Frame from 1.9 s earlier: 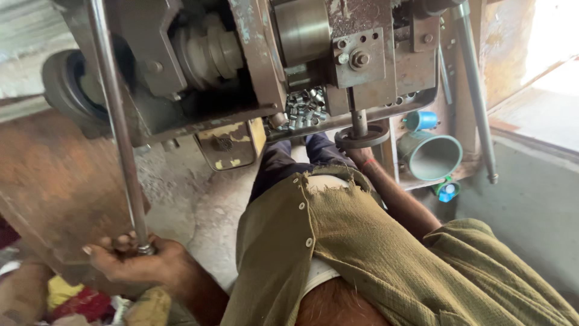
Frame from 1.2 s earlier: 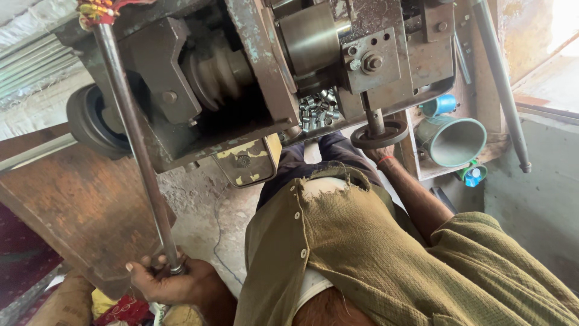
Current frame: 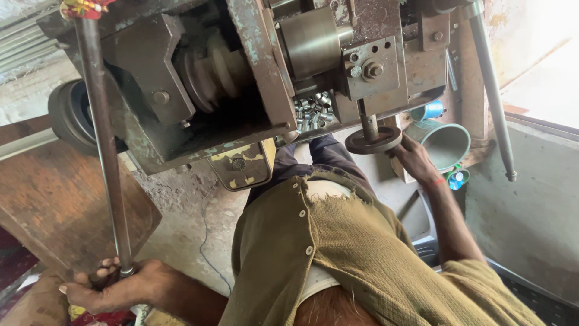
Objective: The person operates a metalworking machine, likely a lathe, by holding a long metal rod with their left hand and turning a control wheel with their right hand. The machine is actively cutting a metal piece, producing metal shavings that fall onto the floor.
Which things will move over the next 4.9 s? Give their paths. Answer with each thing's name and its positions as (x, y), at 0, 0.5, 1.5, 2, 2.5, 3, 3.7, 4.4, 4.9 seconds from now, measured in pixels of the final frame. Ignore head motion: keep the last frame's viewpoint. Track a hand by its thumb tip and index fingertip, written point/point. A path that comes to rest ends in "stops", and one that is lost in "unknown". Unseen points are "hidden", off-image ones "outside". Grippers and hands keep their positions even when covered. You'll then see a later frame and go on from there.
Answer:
left hand: (61, 291)/(83, 277) (72, 291)/(92, 279) (71, 293)/(89, 283) (70, 292)/(90, 282) (69, 294)/(91, 287) (69, 295)/(88, 285) (68, 287)/(85, 282) (65, 288)/(84, 278) (72, 287)/(91, 281)
right hand: (393, 146)/(388, 146) (401, 146)/(394, 141) (411, 140)/(383, 145) (423, 135)/(391, 147) (429, 134)/(391, 143) (413, 135)/(392, 155) (354, 150)/(355, 149) (373, 157)/(367, 156) (389, 145)/(379, 160)

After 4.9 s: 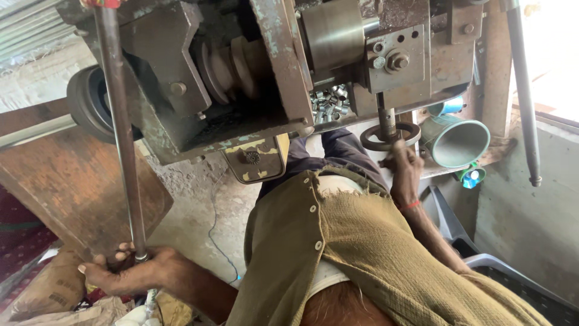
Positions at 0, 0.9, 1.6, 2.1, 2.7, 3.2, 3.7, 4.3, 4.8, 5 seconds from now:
left hand: (81, 269)/(99, 263) (80, 272)/(96, 264) (78, 269)/(97, 262) (109, 272)/(114, 264) (79, 272)/(95, 263) (83, 270)/(101, 261) (83, 271)/(100, 263) (79, 271)/(97, 263) (90, 269)/(102, 264) (79, 270)/(97, 262)
right hand: (402, 144)/(390, 158) (441, 131)/(410, 147) (375, 139)/(377, 140) (390, 140)/(393, 129) (368, 141)/(371, 134) (437, 133)/(410, 155) (439, 131)/(412, 153) (401, 137)/(395, 142) (384, 142)/(386, 134) (367, 153)/(364, 152)

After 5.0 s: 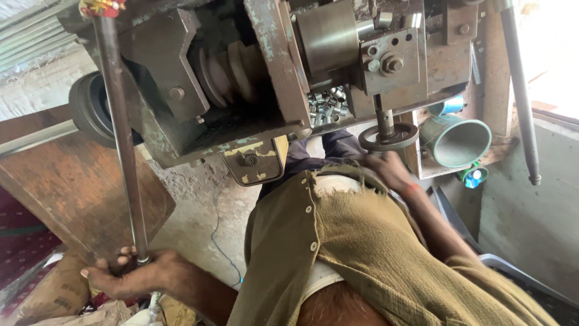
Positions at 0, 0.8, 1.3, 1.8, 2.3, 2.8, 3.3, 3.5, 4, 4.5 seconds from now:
left hand: (83, 273)/(101, 265) (87, 272)/(104, 265) (87, 271)/(104, 265) (85, 271)/(102, 265) (97, 269)/(109, 263) (84, 271)/(101, 267) (85, 276)/(101, 269) (86, 274)/(101, 267) (87, 275)/(101, 267) (84, 269)/(99, 264)
right hand: (367, 151)/(365, 150) (431, 130)/(406, 152) (437, 128)/(409, 149) (360, 141)/(362, 148) (364, 142)/(371, 143) (401, 146)/(396, 140) (425, 132)/(401, 145) (439, 130)/(408, 142) (437, 126)/(412, 149) (389, 135)/(387, 134)

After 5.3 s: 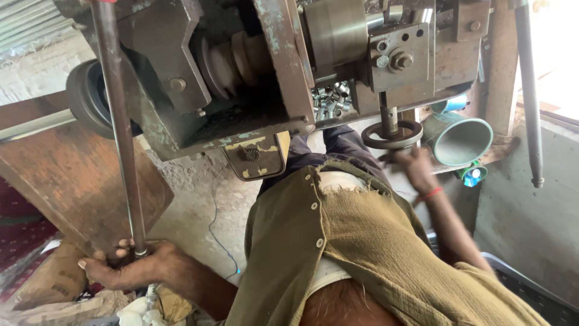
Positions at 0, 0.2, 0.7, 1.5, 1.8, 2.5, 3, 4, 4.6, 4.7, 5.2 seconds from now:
left hand: (82, 266)/(97, 259) (76, 270)/(95, 262) (84, 265)/(100, 258) (81, 266)/(96, 260) (83, 261)/(99, 256) (80, 265)/(97, 257) (82, 264)/(100, 258) (83, 269)/(100, 261) (97, 269)/(109, 262) (93, 265)/(108, 259) (80, 270)/(96, 261)
right hand: (397, 153)/(390, 150) (372, 138)/(378, 136) (439, 127)/(406, 137) (359, 139)/(362, 143) (396, 155)/(388, 156) (407, 141)/(402, 133) (429, 129)/(404, 137) (363, 143)/(367, 149) (386, 139)/(386, 130) (391, 137)/(395, 127) (373, 140)/(372, 133)

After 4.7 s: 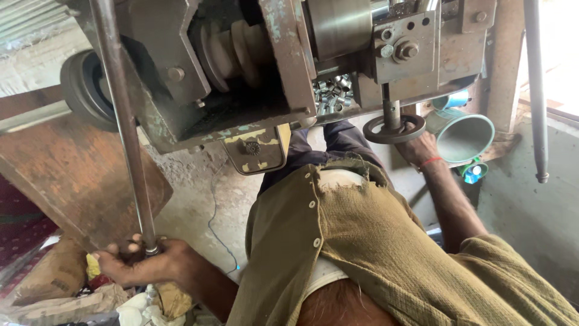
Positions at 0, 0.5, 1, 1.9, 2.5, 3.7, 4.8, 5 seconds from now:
left hand: (94, 259)/(109, 253) (81, 264)/(96, 255) (84, 260)/(100, 252) (82, 256)/(100, 251) (101, 259)/(115, 252) (82, 261)/(98, 255) (96, 258)/(110, 253) (81, 257)/(101, 253)
right hand: (393, 134)/(398, 125) (375, 138)/(375, 131) (443, 124)/(409, 135) (367, 137)/(369, 142) (392, 137)/(390, 132) (444, 122)/(413, 142) (378, 140)/(381, 139) (378, 137)/(381, 133)

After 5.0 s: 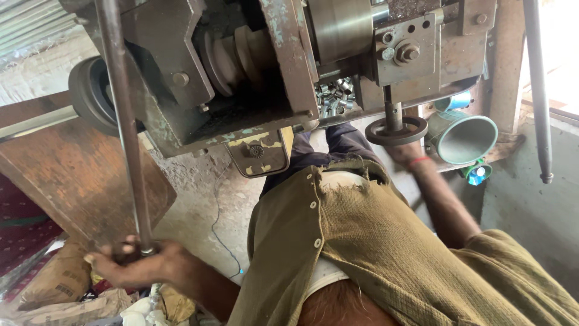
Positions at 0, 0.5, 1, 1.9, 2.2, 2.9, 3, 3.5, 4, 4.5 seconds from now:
right hand: (380, 137)/(383, 133) (373, 145)/(372, 143) (443, 119)/(411, 126) (363, 142)/(367, 153) (412, 149)/(403, 154) (409, 142)/(402, 135) (403, 133)/(401, 124) (437, 127)/(408, 129) (450, 122)/(419, 140) (417, 132)/(402, 149)

